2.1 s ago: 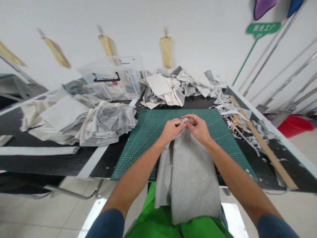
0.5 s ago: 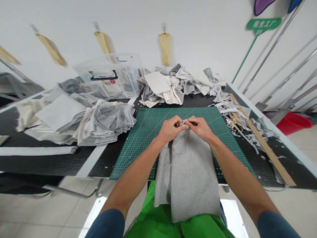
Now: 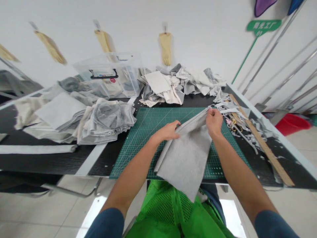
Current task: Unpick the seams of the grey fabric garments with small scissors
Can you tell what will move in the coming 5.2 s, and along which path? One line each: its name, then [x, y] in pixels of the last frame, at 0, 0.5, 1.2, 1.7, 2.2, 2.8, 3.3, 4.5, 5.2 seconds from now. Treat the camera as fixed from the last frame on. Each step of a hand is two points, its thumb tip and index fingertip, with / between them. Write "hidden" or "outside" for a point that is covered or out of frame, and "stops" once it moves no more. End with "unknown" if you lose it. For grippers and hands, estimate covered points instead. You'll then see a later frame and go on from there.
grey fabric garment piece: [187, 153] [186, 147] [185, 147] [185, 147] [185, 146] [185, 145] [185, 143] [183, 142] [185, 139]
small scissors: [212, 114] [191, 122] [184, 128] [184, 128] [185, 126] [186, 125] [186, 125] [186, 126] [190, 123]
left hand: [179, 137]/[181, 127] [175, 127]/[175, 124] [168, 139]/[168, 136] [165, 134]/[169, 136] [169, 141]/[172, 138] [166, 137]/[169, 133] [161, 133]/[167, 129] [158, 135]/[159, 132] [176, 122]/[176, 117]
right hand: [211, 109]/[209, 115] [190, 121]/[187, 119] [185, 129]/[182, 128] [184, 129]/[181, 128] [187, 128]/[183, 127] [188, 127]/[185, 126] [188, 127]/[185, 126] [188, 127]/[185, 126] [190, 123]/[182, 119]

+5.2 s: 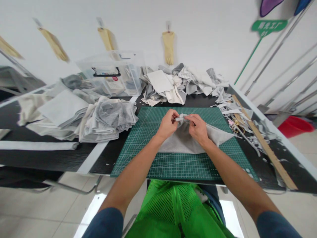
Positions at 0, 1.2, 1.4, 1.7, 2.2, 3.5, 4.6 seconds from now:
grey fabric garment piece: [187, 139] [186, 142] [187, 142] [186, 142] [185, 143] [185, 146] [185, 147]
small scissors: [192, 123] [191, 123] [193, 121] [193, 121] [187, 128] [190, 126] [195, 124]
left hand: [178, 121]/[178, 117] [177, 129]/[182, 122] [177, 132]/[186, 127] [178, 132]/[188, 125] [182, 129]/[183, 114] [180, 131]/[186, 131] [179, 128]/[184, 127]
right hand: [192, 123]/[184, 119] [190, 125]/[186, 122] [192, 123]/[190, 120] [190, 121]/[189, 120] [184, 130]/[178, 125] [184, 129]/[186, 129] [187, 125]/[187, 128]

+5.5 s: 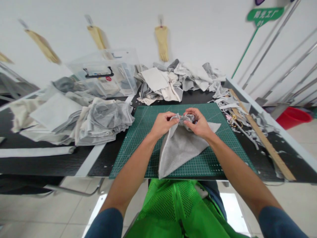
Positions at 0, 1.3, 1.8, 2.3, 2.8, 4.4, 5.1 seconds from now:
grey fabric garment piece: [181, 144] [184, 144] [185, 135] [177, 130] [177, 129] [134, 111] [121, 109]
small scissors: [191, 119] [184, 115] [207, 111] [200, 114] [196, 116] [149, 122] [148, 120]
left hand: [181, 120]/[181, 119] [181, 113]/[177, 115] [174, 117]/[170, 113] [164, 109]/[162, 110] [164, 112]/[155, 103] [143, 120]/[143, 115] [128, 119]/[130, 114]
right hand: [184, 122]/[186, 112] [180, 114]/[179, 106] [193, 110]/[192, 104] [187, 119]/[184, 123] [185, 118]/[187, 108] [146, 117]/[145, 114] [147, 118]/[147, 114]

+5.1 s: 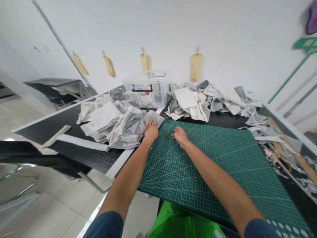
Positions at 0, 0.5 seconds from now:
left hand: [157, 131]/[159, 126] [188, 123]/[189, 116]

